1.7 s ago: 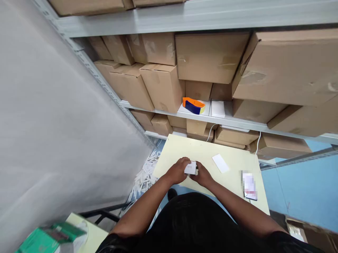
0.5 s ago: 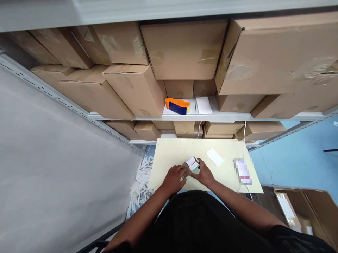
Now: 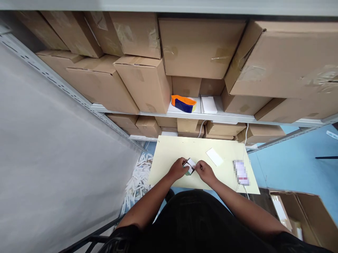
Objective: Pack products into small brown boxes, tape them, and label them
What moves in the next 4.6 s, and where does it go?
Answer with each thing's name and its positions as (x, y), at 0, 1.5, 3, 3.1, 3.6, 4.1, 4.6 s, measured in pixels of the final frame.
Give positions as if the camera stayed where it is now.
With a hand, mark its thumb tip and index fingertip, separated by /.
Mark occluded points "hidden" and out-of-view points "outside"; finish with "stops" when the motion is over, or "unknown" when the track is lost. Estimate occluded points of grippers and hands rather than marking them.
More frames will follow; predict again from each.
small green and white product box: (190, 167) (191, 166) (188, 154) (194, 154) stops
white bottle: hidden (191, 170) (179, 160) (175, 164) (189, 165) (199, 163) (191, 168)
left hand: (187, 167)/(186, 163) (184, 170)/(188, 167) (167, 154)/(167, 144) (161, 152)/(163, 143) (170, 145)/(178, 138) (201, 160)/(196, 154) (196, 168)/(190, 157)
right hand: (194, 167)/(196, 168) (195, 169)/(192, 161) (188, 170)/(190, 153) (197, 169)/(197, 158) (201, 170)/(187, 170) (214, 172)/(204, 168) (206, 179)/(197, 170)

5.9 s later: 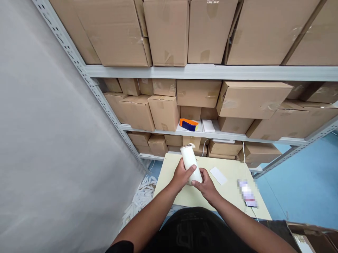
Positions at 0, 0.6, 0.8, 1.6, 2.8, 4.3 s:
small green and white product box: (198, 161) (198, 161) (198, 161) (190, 171) (194, 170) (194, 172)
white bottle: (191, 164) (200, 162) (205, 169) (199, 161) hidden hidden
left hand: (195, 166)/(192, 160) (205, 165)/(196, 158) (209, 174)/(202, 164) (186, 169)/(185, 172) (192, 173)/(188, 162) (191, 176)/(191, 171)
right hand: (193, 182)/(195, 172) (208, 169)/(205, 165) (218, 155)/(211, 151) (204, 157)/(210, 150) (200, 181)/(197, 170) (200, 178)/(199, 172)

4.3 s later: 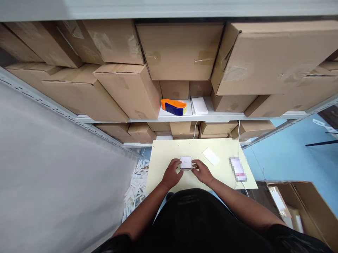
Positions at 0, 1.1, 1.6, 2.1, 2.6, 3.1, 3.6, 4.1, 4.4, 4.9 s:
small green and white product box: (185, 163) (163, 146) stops
orange and blue tape dispenser: (174, 107) (174, 107) (174, 107) (173, 107) (187, 129) (203, 171) (209, 172) stops
left hand: (182, 170)/(182, 163) (164, 155)/(162, 149) (161, 173)/(161, 171) (167, 186)/(168, 182) (159, 191)/(162, 186) (166, 195)/(168, 191) (188, 224)/(188, 215) outside outside outside
right hand: (192, 169)/(190, 163) (165, 159)/(167, 146) (179, 153)/(179, 146) (179, 117)/(180, 109) (190, 141)/(190, 135) (208, 180)/(205, 180) (219, 190)/(215, 181) (196, 217)/(191, 207) outside outside

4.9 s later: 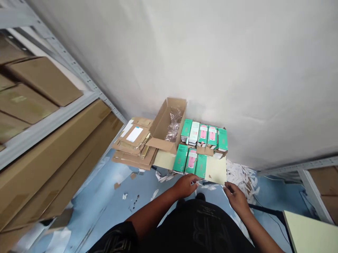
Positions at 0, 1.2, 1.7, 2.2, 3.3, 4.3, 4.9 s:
small brown cardboard box with white labels: (134, 135) (130, 135) (129, 135) (110, 139) outside outside outside
left hand: (197, 185)/(199, 181) (123, 142)/(118, 136) (118, 137)/(119, 136) (84, 149)/(95, 143) outside outside outside
right hand: (224, 187)/(223, 185) (142, 168)/(146, 172) (142, 171)/(145, 174) (121, 159)/(130, 156) outside/(281, 248) outside outside

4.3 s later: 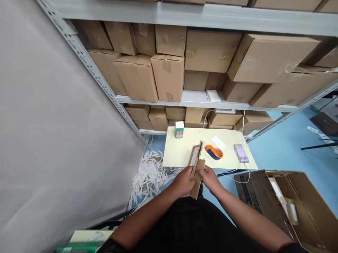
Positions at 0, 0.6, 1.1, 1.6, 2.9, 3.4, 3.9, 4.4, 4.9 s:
orange and blue tape dispenser: (213, 153) (213, 153) (213, 153) (213, 153) hidden (214, 143) (198, 148) stops
small brown cardboard box with white labels: (196, 169) (202, 149) (196, 150) stops
left hand: (192, 180)/(197, 170) (193, 153)/(196, 146) (186, 150)/(191, 145) (190, 144)/(188, 140) (190, 151)/(192, 151) (190, 151)/(192, 151) (189, 140)/(191, 147) (190, 142)/(191, 148) (180, 151)/(182, 155)
right hand: (199, 171)/(197, 171) (210, 150)/(210, 152) (206, 141)/(206, 141) unknown

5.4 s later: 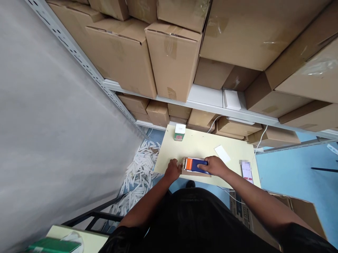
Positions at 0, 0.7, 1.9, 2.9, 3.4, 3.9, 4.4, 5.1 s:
orange and blue tape dispenser: (196, 165) (198, 166) (222, 171) (220, 168) stops
small brown cardboard box with white labels: (194, 170) (198, 171) (203, 168) (202, 174) (198, 165) (201, 157) (197, 161) (195, 165)
left hand: (179, 165)/(179, 161) (191, 180)/(191, 157) (190, 178)/(192, 158) (187, 173)/(187, 162) (187, 168)/(183, 160) (185, 159)/(184, 158) (183, 161)/(182, 161) (178, 174)/(176, 167)
right hand: (197, 166)/(205, 168) (198, 166)/(206, 169) (220, 170)/(227, 173) (215, 167)/(210, 169) (205, 169)/(206, 169) unknown

